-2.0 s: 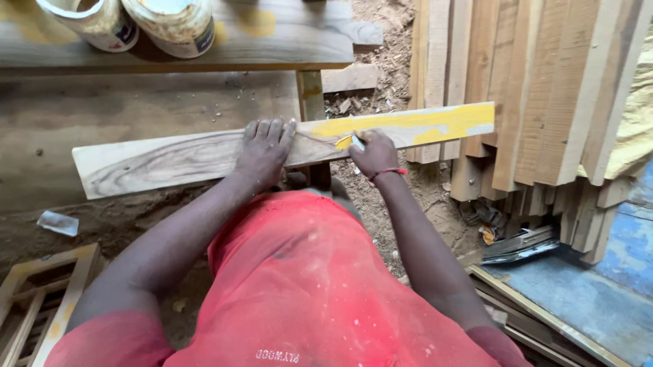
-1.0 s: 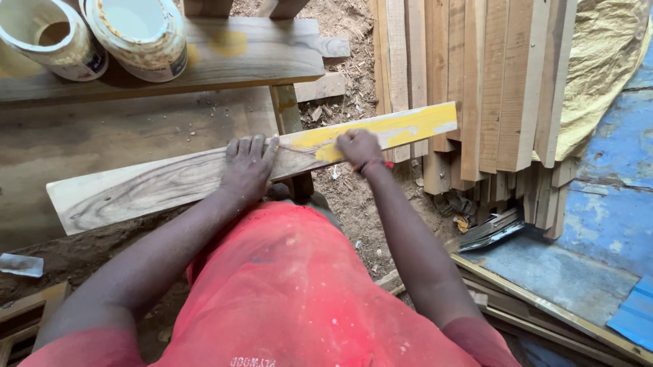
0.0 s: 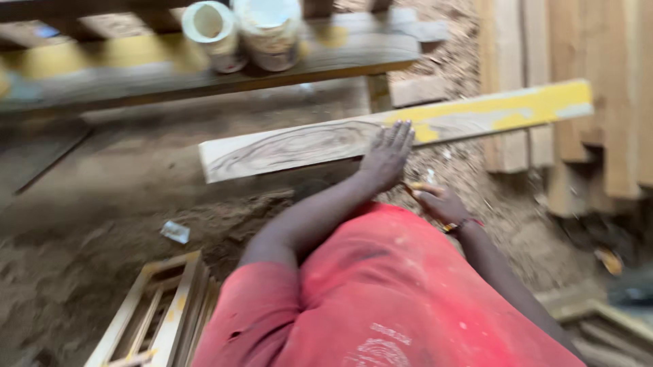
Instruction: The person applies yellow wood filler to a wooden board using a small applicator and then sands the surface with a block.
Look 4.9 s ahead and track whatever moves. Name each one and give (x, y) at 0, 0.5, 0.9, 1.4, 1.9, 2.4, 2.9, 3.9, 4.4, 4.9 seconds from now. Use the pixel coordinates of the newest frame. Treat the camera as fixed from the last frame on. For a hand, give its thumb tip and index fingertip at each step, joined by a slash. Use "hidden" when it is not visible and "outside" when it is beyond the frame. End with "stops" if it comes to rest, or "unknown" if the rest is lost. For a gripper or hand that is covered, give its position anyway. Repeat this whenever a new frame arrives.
long notched wooden board with dark grain: (390, 134) (403, 147) (403, 147) (386, 109) (368, 97) (365, 96) (358, 105) (363, 110) (381, 101) (408, 95)
flat orange filler applicator: (420, 191) (384, 170) (394, 161) (381, 144) (377, 154) (366, 161) (336, 175) (310, 187) (343, 179) (373, 144)
left hand: (397, 157)/(408, 129) (229, 190)/(206, 165) (309, 177)/(296, 129) (315, 173)/(332, 117) (318, 177)/(335, 125) (312, 180)/(323, 122) (262, 156)/(255, 152) (274, 166)/(260, 148) (265, 163)/(259, 138) (266, 159)/(260, 136)
right hand: (419, 194)/(411, 188) (396, 156)/(378, 148) (403, 152)/(393, 140) (377, 149)/(387, 145) (375, 168)/(381, 150) (363, 157)/(376, 165) (334, 175)/(337, 157) (303, 193)/(308, 172) (340, 185)/(340, 163) (362, 145)/(375, 148)

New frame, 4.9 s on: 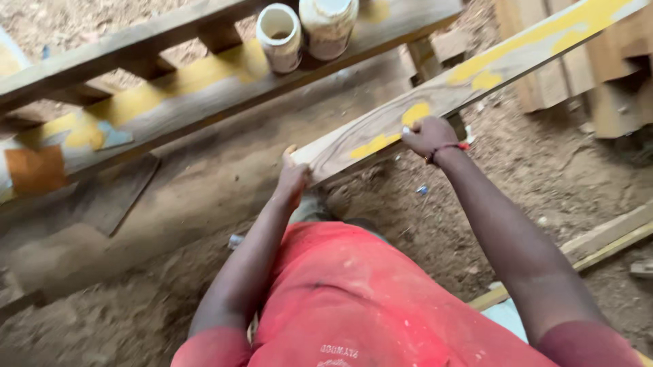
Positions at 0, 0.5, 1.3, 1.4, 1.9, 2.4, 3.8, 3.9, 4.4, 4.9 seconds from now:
long notched wooden board with dark grain: (449, 90) (444, 96) (434, 103) (430, 106) (430, 101) (428, 98) (473, 92) (479, 91) (475, 76) (462, 70)
flat orange filler applicator: (410, 131) (363, 184) (376, 170) (359, 188) (366, 208) (347, 204) (428, 146) (435, 153) (436, 135) (393, 143)
left hand: (307, 169)/(295, 147) (322, 182)/(314, 159) (328, 193)/(322, 170) (325, 194)/(320, 171) (323, 192)/(321, 171) (326, 190)/(324, 172) (341, 178)/(341, 164) (343, 177)/(339, 164) (345, 179)/(337, 170) (336, 181)/(337, 165)
right hand: (400, 135)/(413, 134) (364, 176)/(358, 178) (370, 171)/(379, 177) (354, 192)/(366, 200) (358, 211)/(368, 192) (338, 215)/(345, 197) (428, 152)/(430, 137) (435, 161)/(433, 146) (435, 146)/(437, 133) (387, 142)/(399, 148)

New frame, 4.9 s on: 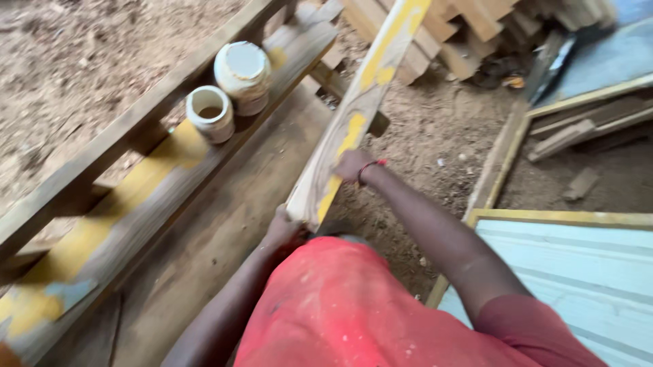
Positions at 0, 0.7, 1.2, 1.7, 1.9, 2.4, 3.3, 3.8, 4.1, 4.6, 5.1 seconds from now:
long notched wooden board with dark grain: (364, 97) (376, 100) (360, 119) (329, 114) (315, 127) (318, 143) (327, 137) (284, 172) (284, 172) (284, 172) hidden
flat orange filler applicator: (339, 169) (365, 174) (372, 168) (370, 167) (383, 195) (391, 233) (370, 205) (269, 235) (262, 263) (211, 348) outside
left hand: (304, 223)/(299, 207) (312, 202)/(294, 203) (280, 221)/(267, 225) (248, 261)/(224, 246) (228, 256)/(203, 238) (233, 272)/(222, 258) (257, 258)/(252, 252) (232, 318)/(230, 315) (243, 364)/(242, 360) outside outside
right hand: (334, 171)/(346, 171) (364, 183)/(362, 168) (372, 174)/(370, 161) (370, 177)/(371, 162) (378, 202)/(380, 186) (389, 242)/(385, 227) (379, 196)/(360, 188) (278, 236)/(266, 230) (265, 262)/(259, 261) (215, 347)/(211, 344) outside

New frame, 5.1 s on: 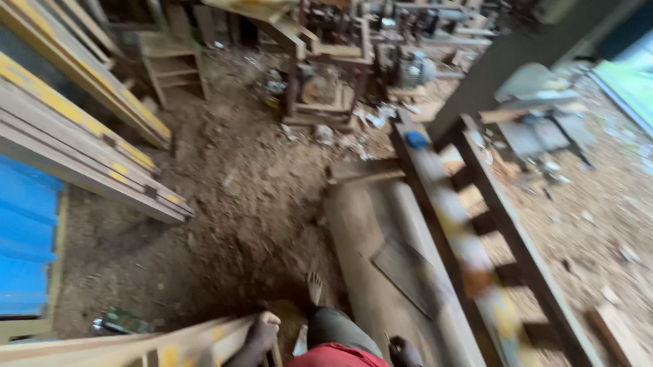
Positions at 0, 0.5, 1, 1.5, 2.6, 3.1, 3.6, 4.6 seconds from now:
flat orange filler applicator: (378, 312) (350, 258) (326, 210) (380, 183) (310, 167) (298, 158) (293, 175) (279, 145)
left hand: (277, 314)/(277, 313) (219, 277)/(221, 273) (237, 278)/(238, 282) (272, 214)/(269, 217) (333, 219)/(331, 223) (319, 226)/(319, 232) (303, 241)/(303, 247) (261, 154)/(261, 160)
right hand: (397, 304)/(398, 297) (339, 211)/(337, 203) (321, 209)/(319, 203) (377, 194)/(381, 185) (301, 171)/(306, 169) (295, 170)/(294, 165) (291, 177)/(292, 178) (292, 152)/(290, 145)

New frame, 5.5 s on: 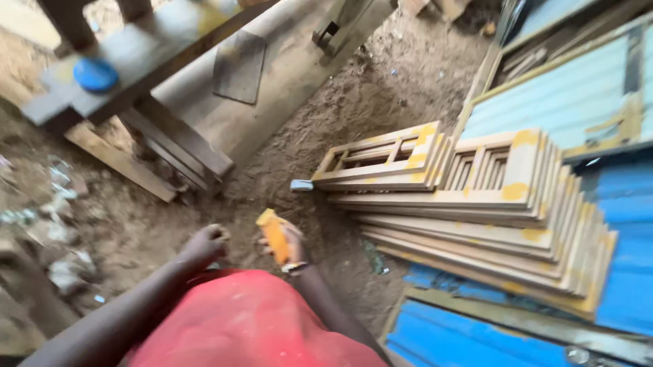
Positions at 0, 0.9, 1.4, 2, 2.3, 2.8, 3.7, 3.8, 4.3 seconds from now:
long notched wooden board with dark grain: (352, 15) (352, 15) (352, 15) (417, 37) (420, 39) (406, 35) (453, 7) stops
flat orange filler applicator: (274, 236) (404, 159) (445, 95) (486, 116) (505, 90) (517, 59) (509, 7) (507, 1) (482, 9)
left hand: (229, 235)/(229, 238) (348, 144)/(347, 145) (375, 99)/(365, 97) (396, 73)/(385, 66) (407, 73)/(396, 66) (435, 75)/(423, 69) (466, 32)/(456, 32) (469, 29)/(457, 27) (473, 27)/(464, 28)
right hand: (284, 224)/(273, 216) (412, 153)/(404, 149) (451, 87)/(444, 85) (491, 109)/(486, 113) (508, 84)/(501, 85) (520, 50)/(512, 51) (517, 0)/(505, 0) outside outside/(474, 4)

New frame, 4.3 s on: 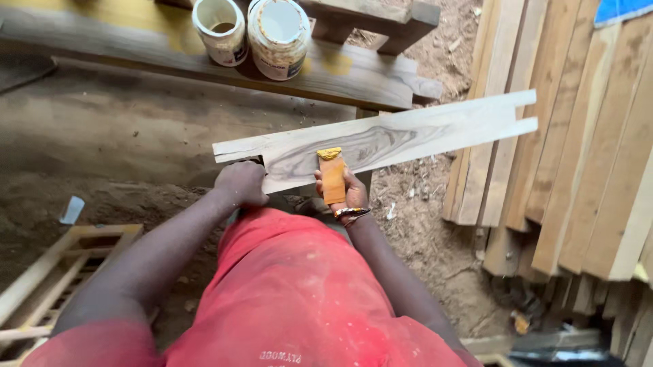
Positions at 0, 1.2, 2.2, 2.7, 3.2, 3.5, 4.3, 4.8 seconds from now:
long notched wooden board with dark grain: (377, 141) (380, 142) (380, 141) (398, 148) (392, 151) (387, 149) (393, 149) (383, 157)
flat orange filler applicator: (332, 176) (311, 163) (329, 151) (278, 195) (312, 190) (303, 168) (285, 198) (279, 216)
left hand: (261, 197)/(256, 185) (268, 187)/(253, 176) (244, 169)/(249, 160) (252, 146)/(252, 124) (260, 151)/(254, 141) (258, 150)/(252, 140) (261, 145)/(255, 138) (261, 151)/(253, 140)
right hand: (346, 167)/(331, 159) (310, 173)/(311, 158) (329, 145)/(339, 150) (281, 185)/(283, 195) (312, 179)/(312, 165) (303, 173)/(306, 159) (285, 184)/(274, 181) (296, 210)/(287, 196)

